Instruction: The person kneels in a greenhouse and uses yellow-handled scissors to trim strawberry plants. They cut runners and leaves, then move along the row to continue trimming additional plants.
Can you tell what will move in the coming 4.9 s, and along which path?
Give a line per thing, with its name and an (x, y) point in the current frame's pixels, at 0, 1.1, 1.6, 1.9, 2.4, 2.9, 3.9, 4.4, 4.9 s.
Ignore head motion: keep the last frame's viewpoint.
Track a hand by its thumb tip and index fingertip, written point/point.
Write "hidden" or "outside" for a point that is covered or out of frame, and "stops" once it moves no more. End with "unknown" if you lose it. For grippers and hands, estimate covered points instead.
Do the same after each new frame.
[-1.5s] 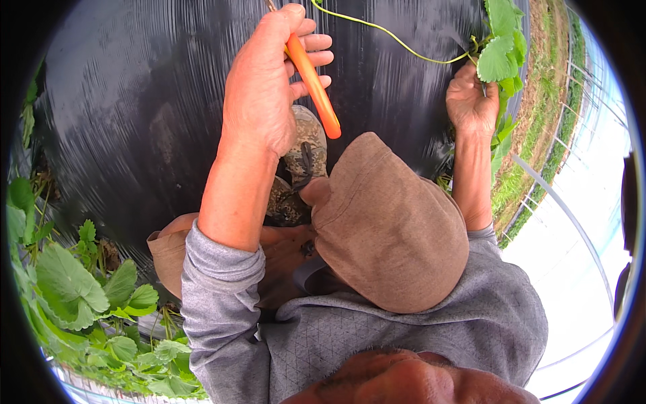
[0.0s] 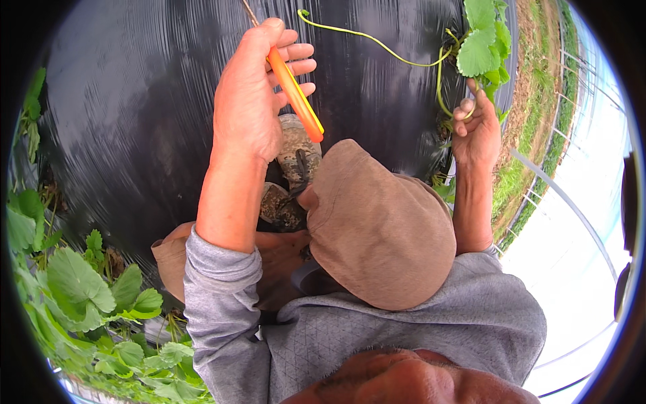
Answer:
scissors with yellow and orange handles: (281, 69) (331, 64) (422, 144) (430, 130) (438, 113) (443, 104) (333, 25) outside outside
bunch of long green runners: (424, 65) (401, 33) (401, 33) (401, 33) (386, 41) (382, 37) (214, 76) (214, 67) (192, 61)
left hand: (271, 19)/(292, 35) (340, 54)/(321, 43) (414, 78)/(448, 75) (433, 49)/(436, 40) (430, 56)/(423, 52) (426, 57)/(421, 51) (191, 35)/(217, 44) (209, 37)/(218, 55) (189, 39)/(206, 53)
right hand: (483, 93)/(469, 80) (322, 100)/(318, 53) (427, 146)/(403, 133) (444, 125)/(409, 118) (450, 106)/(418, 102) (449, 90)/(426, 102) (340, 12)/(312, 27) outside outside

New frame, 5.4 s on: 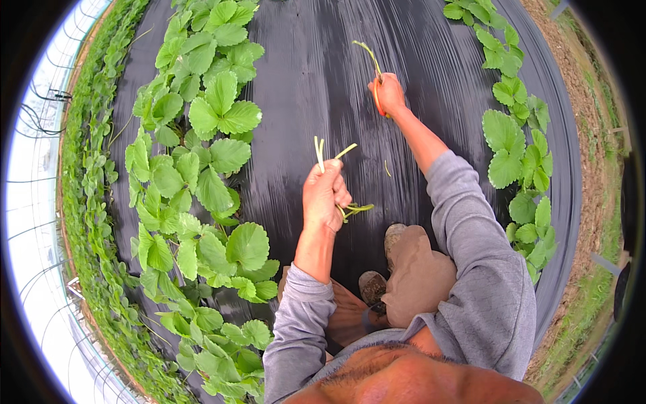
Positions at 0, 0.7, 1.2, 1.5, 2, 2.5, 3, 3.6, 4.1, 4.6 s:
scissors with yellow and orange handles: (376, 94) (329, 188) (330, 180) (334, 172) (340, 155) (469, 94) (563, 62) (339, 182) (321, 233) (316, 240)
bunch of long green runners: (331, 177) (311, 185) (319, 175) (322, 167) (320, 147) hidden hidden hidden hidden hidden
short forked green runner: (372, 59) (287, 167) hidden hidden hidden hidden hidden hidden hidden hidden
left hand: (333, 160)/(337, 167) (273, 164)/(292, 157) (299, 156)/(315, 156) (311, 154)/(326, 150) (312, 143)/(333, 137) (319, 146)/(326, 140) (286, 158)/(281, 159) (209, 190)/(206, 189) (201, 185)/(205, 191) (226, 239)/(225, 237)
right hand: (371, 82)/(378, 81) (323, 202)/(316, 187) (324, 199)/(316, 182) (328, 189)/(319, 179) (329, 162)/(320, 155) (535, 22)/(520, 14) (554, 26)/(535, 14) (328, 162)/(319, 181) (309, 237)/(323, 239) (302, 252)/(322, 249)

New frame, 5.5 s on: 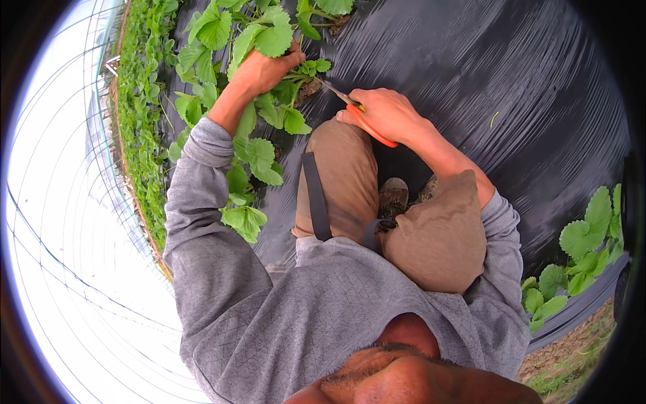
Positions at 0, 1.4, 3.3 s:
scissors with yellow and orange handles: (357, 109) (368, 103) (372, 78)
left hand: (303, 57)/(296, 55) (281, 43)/(279, 41) unknown
right hand: (340, 117)/(359, 110) (352, 111)/(372, 109) (351, 84)/(366, 86)

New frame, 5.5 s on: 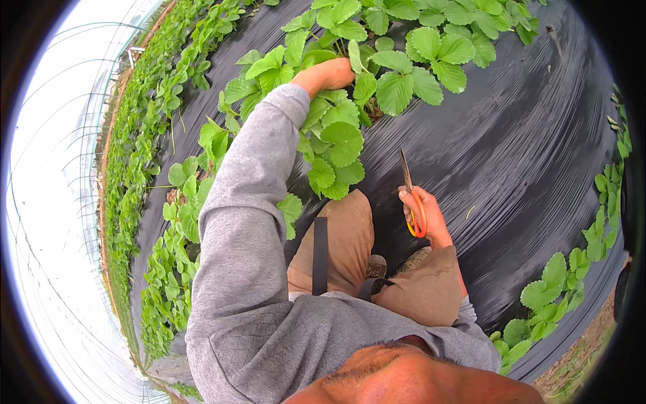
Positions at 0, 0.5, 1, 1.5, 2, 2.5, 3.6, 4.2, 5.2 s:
scissors with yellow and orange handles: (412, 197) (391, 139) (374, 92) (370, 81) (374, 86) (372, 84) (386, 101) (466, 196) (447, 228)
green strawberry stem cutting: hidden (313, 52) (319, 52) (326, 47) (321, 48) (317, 54) (269, 45) hidden hidden
left hand: (356, 72)/(359, 70) (313, 58)/(316, 64) (322, 53)/(324, 60) (328, 53)/(330, 59) (323, 50)/(326, 56) (320, 54)/(323, 61) (261, 36)/(270, 39) (542, 211)/(548, 192) (320, 72)/(315, 72)
right hand: (402, 191)/(400, 194) (376, 132)/(387, 149) (345, 75)/(358, 94) (338, 67)/(355, 82) (341, 72)/(358, 88) (342, 72)/(353, 86) (377, 85)/(374, 106) (467, 201)/(457, 198) (444, 221)/(438, 222)

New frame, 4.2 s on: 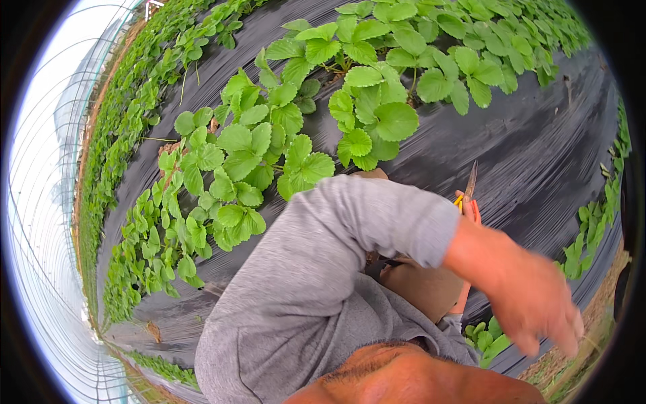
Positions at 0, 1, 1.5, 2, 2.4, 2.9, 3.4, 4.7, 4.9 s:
scissors with yellow and orange handles: (467, 197) (444, 222) (441, 223) (442, 218) (441, 217) (443, 220) (447, 223) (460, 213) (461, 214)
thin green runner with leaf tip: hidden hidden hidden hidden hidden hidden hidden (370, 164) (364, 82)
left hand: (548, 199)/(550, 189) (353, 59)/(347, 58) (359, 45)/(355, 45) (374, 58)/(367, 54) (374, 56)/(372, 52) (383, 56)/(379, 51) (379, 50)/(369, 47) (426, 169)/(425, 180) (408, 105)/(409, 108)
right hand: (468, 202)/(459, 198) (443, 217)/(435, 218) (441, 218)/(435, 219) (445, 214)/(438, 215) (445, 212)/(438, 213) (446, 213)/(440, 219) (444, 218)/(438, 225) (454, 206)/(453, 203) (456, 206)/(454, 202)

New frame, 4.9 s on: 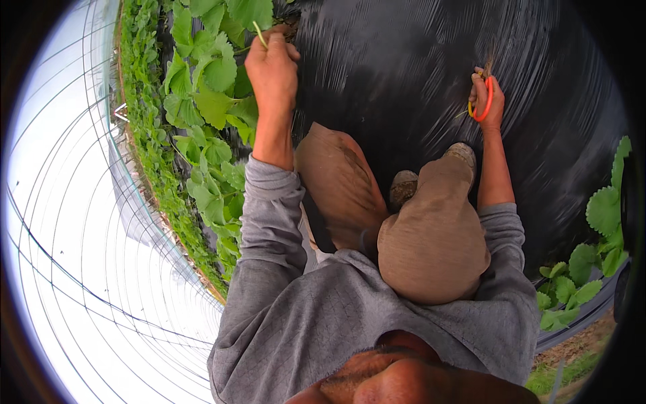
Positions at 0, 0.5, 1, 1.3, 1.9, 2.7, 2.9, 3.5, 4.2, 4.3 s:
scissors with yellow and orange handles: (485, 86) (484, 85) (483, 85) (483, 86) (482, 88) (441, 110) (422, 120) stops
thin green runner with leaf tip: (262, 38) (261, 21) (198, 47) (461, 123) (461, 136) stops
left hand: (280, 35)/(291, 32) (278, 28)/(267, 27) (215, 34)/(222, 38) (415, 120)/(406, 65) (278, 121)/(274, 101) (288, 115)/(280, 100) (297, 109)/(288, 98) (317, 114)/(313, 102) (317, 123)/(308, 110) (307, 130)/(298, 115)
right hand: (476, 75)/(474, 70) (474, 74)/(472, 70) (473, 74)/(472, 69) (474, 72)/(472, 68) (475, 74)/(485, 70) (305, 81)/(307, 68) (303, 79)/(293, 65) (354, 41)/(340, 37) (307, 74)/(296, 66) (305, 71)/(298, 64)

